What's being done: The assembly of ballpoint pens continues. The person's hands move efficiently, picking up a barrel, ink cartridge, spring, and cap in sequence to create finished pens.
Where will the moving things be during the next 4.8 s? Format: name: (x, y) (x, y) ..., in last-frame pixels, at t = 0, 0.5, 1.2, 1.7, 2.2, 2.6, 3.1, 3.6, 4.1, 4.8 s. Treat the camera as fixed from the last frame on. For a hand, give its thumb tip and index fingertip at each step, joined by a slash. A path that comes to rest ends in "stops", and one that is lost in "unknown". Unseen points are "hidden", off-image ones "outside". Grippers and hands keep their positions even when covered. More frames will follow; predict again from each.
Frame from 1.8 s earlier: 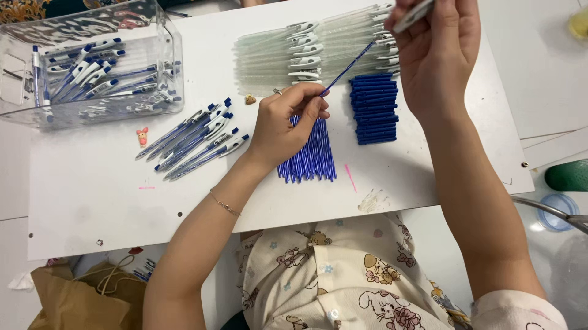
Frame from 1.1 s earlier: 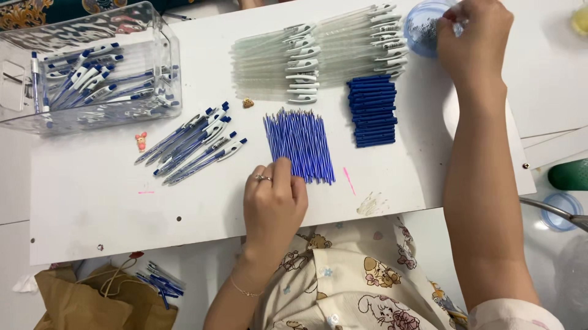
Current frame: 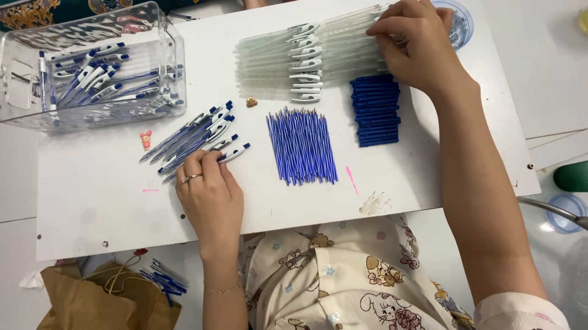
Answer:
clear pen barrel with white clip: (213, 162) (281, 83) (289, 80) (272, 77) (274, 77) (288, 87) (236, 68) (225, 60) (210, 50) (346, 70)
dark blue pen plunger cap: (246, 146) (315, 72) (324, 71) (379, 41) (375, 109) hidden hidden hidden hidden hidden
thin blue ink refill: hidden hidden hidden (308, 66) (308, 68) (325, 80) (334, 61) (296, 151) (283, 155) hidden
left hand: (218, 168)/(219, 158) (290, 88)/(285, 75) (284, 90)/(315, 63) (254, 86)/(294, 63) (258, 90)/(294, 64) (284, 94)/(313, 77) (231, 82)/(255, 56) (230, 80)/(250, 47) (213, 43)/(218, 42) (301, 90)/(303, 93)
right hand: (383, 36)/(368, 35) (337, 71)/(328, 64) (330, 67)/(330, 69) (385, 61)/(408, 60) (398, 113)/(391, 113) (360, 94)/(348, 67) (376, 52)/(377, 59) (296, 154)/(305, 153) (289, 172)/(279, 162) (335, 71)/(327, 68)

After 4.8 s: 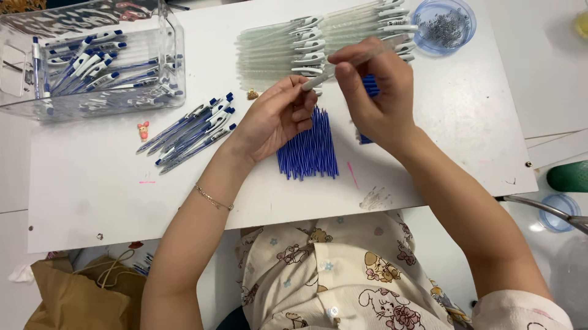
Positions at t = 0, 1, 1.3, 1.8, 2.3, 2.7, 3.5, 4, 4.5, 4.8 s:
clear pen barrel with white clip: (354, 62) (358, 56) (413, 27) (383, 47) (379, 63) (317, 94) (338, 81) (468, 14) hidden hidden
thin blue ink refill: hidden hidden hidden hidden (289, 131) (316, 131) (300, 98) hidden hidden hidden
left hand: (305, 84)/(307, 87) (236, 48)/(253, 52) (99, 43)/(129, 70) (283, 123)/(291, 123) (286, 112)/(288, 117) (264, 83)/(276, 88) (304, 94)/(299, 100) (234, 127)/(236, 124) (221, 130)/(221, 121) (226, 125)/(225, 117)
right hand: (342, 63)/(333, 60) (381, 34)/(377, 34) outside/(433, 21) (411, 11)/(408, 29) (395, 24)/(391, 35) (302, 128)/(309, 124) (303, 100)/(300, 93) (465, 7)/(467, 7) (349, 42)/(337, 4) (275, 86)/(276, 81)

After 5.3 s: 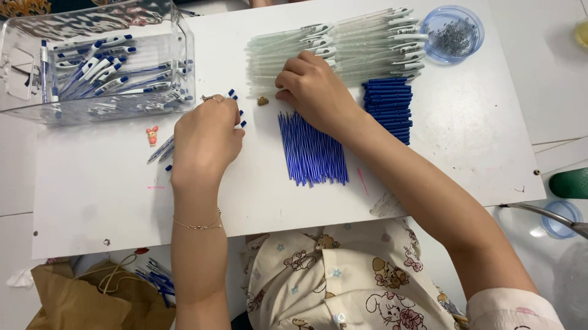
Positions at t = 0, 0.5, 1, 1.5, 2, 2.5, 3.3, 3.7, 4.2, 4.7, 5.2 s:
clear pen barrel with white clip: hidden (260, 90) (296, 99) (307, 102) (300, 104) (284, 94) (288, 96) (275, 93) (333, 67) (355, 56) (347, 58)
dark blue pen plunger cap: hidden (271, 84) (310, 97) (317, 102) (321, 96) (379, 65) (384, 80) (384, 80) hidden hidden hidden
thin blue ink refill: hidden hidden hidden hidden hidden hidden hidden hidden hidden (330, 144) (320, 160)
left hand: (231, 131)/(230, 126) (270, 93)/(261, 86) (307, 103)/(300, 90) (310, 101)/(311, 85) (316, 104)/(318, 95) (295, 92)/(295, 98) (296, 94)/(295, 97) (319, 102)/(326, 110) (340, 135)/(340, 128) (333, 120)/(339, 114) (332, 116)/(332, 123)
right hand: (279, 94)/(282, 88) (281, 76)/(275, 80) (305, 95)/(309, 96) (313, 96)/(322, 103) (327, 74)/(355, 97) (396, 69)/(408, 68) (402, 77)/(402, 73) (401, 59)/(403, 57) (328, 79)/(315, 84) (353, 43)/(339, 54) (340, 53)/(327, 67)

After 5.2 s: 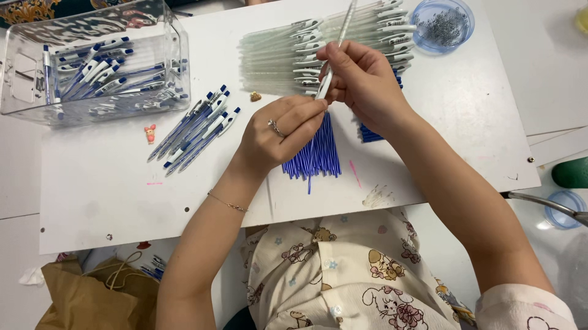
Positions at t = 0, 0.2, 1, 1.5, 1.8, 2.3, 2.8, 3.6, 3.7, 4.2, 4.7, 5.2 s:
clear pen barrel with white clip: (336, 50) (341, 48) (362, 36) (466, 9) (436, 17) (385, 31) (374, 33) hidden hidden hidden hidden hidden
thin blue ink refill: (311, 151) (311, 152) (314, 151) (299, 138) (293, 139) (292, 138) hidden hidden hidden hidden hidden hidden
clear pen barrel with white clip: (203, 142) (203, 142) (203, 142) (203, 142) (203, 142) (203, 142) (203, 142) (248, 98) (273, 97) (299, 106) (283, 100) (279, 126)
dark blue pen plunger cap: (237, 110) (237, 110) (237, 110) hidden hidden hidden hidden (269, 84) (292, 90) (306, 103) (364, 15) (376, 71)
left hand: (322, 108)/(322, 114) (318, 109)/(317, 113) (316, 105)/(311, 117) (306, 98)/(300, 106) (288, 96)/(286, 122) (278, 102)/(283, 127) (273, 105)/(285, 106) (256, 98)/(253, 95) (278, 101)/(274, 98) (296, 107)/(303, 111) (284, 93)/(300, 92) (280, 84)/(290, 83)
right hand: (329, 46)/(318, 60) (336, 40)/(325, 53) (349, 35)/(341, 38) outside/(458, 8) outside/(477, 9) (385, 32)/(377, 30) (378, 37)/(370, 24) (314, 77)/(313, 71) (297, 95)/(298, 88) (307, 94)/(309, 101) (381, 26)/(388, 20) (394, 71)/(387, 60)

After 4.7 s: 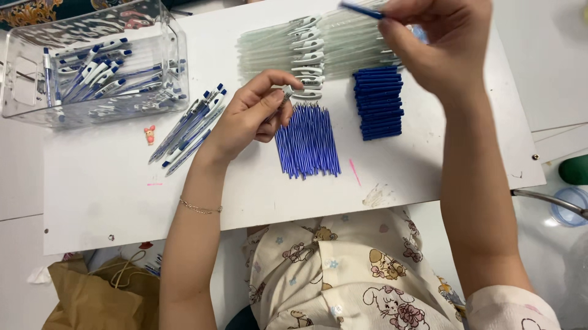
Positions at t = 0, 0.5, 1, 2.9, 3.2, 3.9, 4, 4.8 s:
clear pen barrel with white clip: (280, 99) (276, 125) (295, 79) hidden (329, 57) (283, 71) (282, 74) hidden
dark blue pen plunger cap: (363, 10) (377, 67) (375, 68) hidden hidden hidden hidden hidden
thin blue ink refill: hidden (275, 130) (296, 80) (322, 142) (325, 144) hidden hidden hidden
clear pen barrel with white clip: hidden hidden hidden hidden hidden (192, 133) (192, 135) (259, 111)
left hand: (283, 91)/(299, 90) (278, 82)/(288, 81) (264, 72)/(273, 62) (302, 145)/(314, 160) (301, 164)/(317, 170) (228, 133)/(223, 121) (221, 135)/(222, 125) (285, 93)/(288, 88)
right hand: (381, 20)/(389, 14) (396, 67)/(388, 55) (397, 63)/(388, 56) outside/(452, 10) (324, 57)/(319, 53) (292, 77)/(292, 68) (294, 83)/(294, 70) (297, 88)/(297, 85)

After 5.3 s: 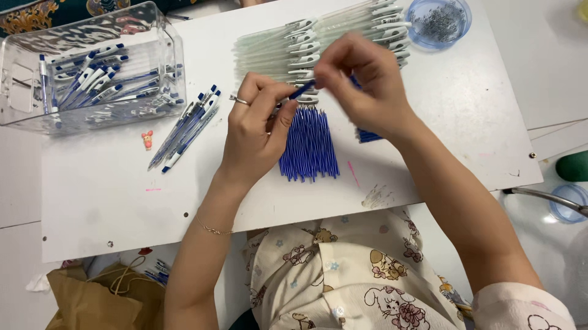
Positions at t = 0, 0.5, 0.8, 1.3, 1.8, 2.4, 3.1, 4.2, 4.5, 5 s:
clear pen barrel with white clip: (265, 112) (261, 117) (257, 117) (261, 119) (258, 118) (245, 117) (248, 118) (354, 49) (389, 22) (392, 40)
dark blue pen plunger cap: (302, 89) (306, 93) (303, 96) (308, 99) (307, 105) (381, 67) (373, 92) hidden hidden hidden
left hand: (292, 99)/(295, 91) (299, 102)/(298, 94) (295, 99)/(293, 92) (301, 101)/(298, 98) (306, 101)/(300, 99) (280, 90)/(279, 94) (281, 92)/(280, 94) (309, 110)/(319, 101) (311, 111)/(322, 105) (304, 109)/(311, 102)
right hand: (318, 67)/(322, 73) (307, 77)/(325, 95) (305, 88)/(312, 89) (308, 85)/(320, 110) (306, 95)/(320, 114) (393, 71)/(385, 64) (388, 94)/(384, 91) (354, 39)/(342, 45) outside/(408, 6) (354, 33)/(356, 45)

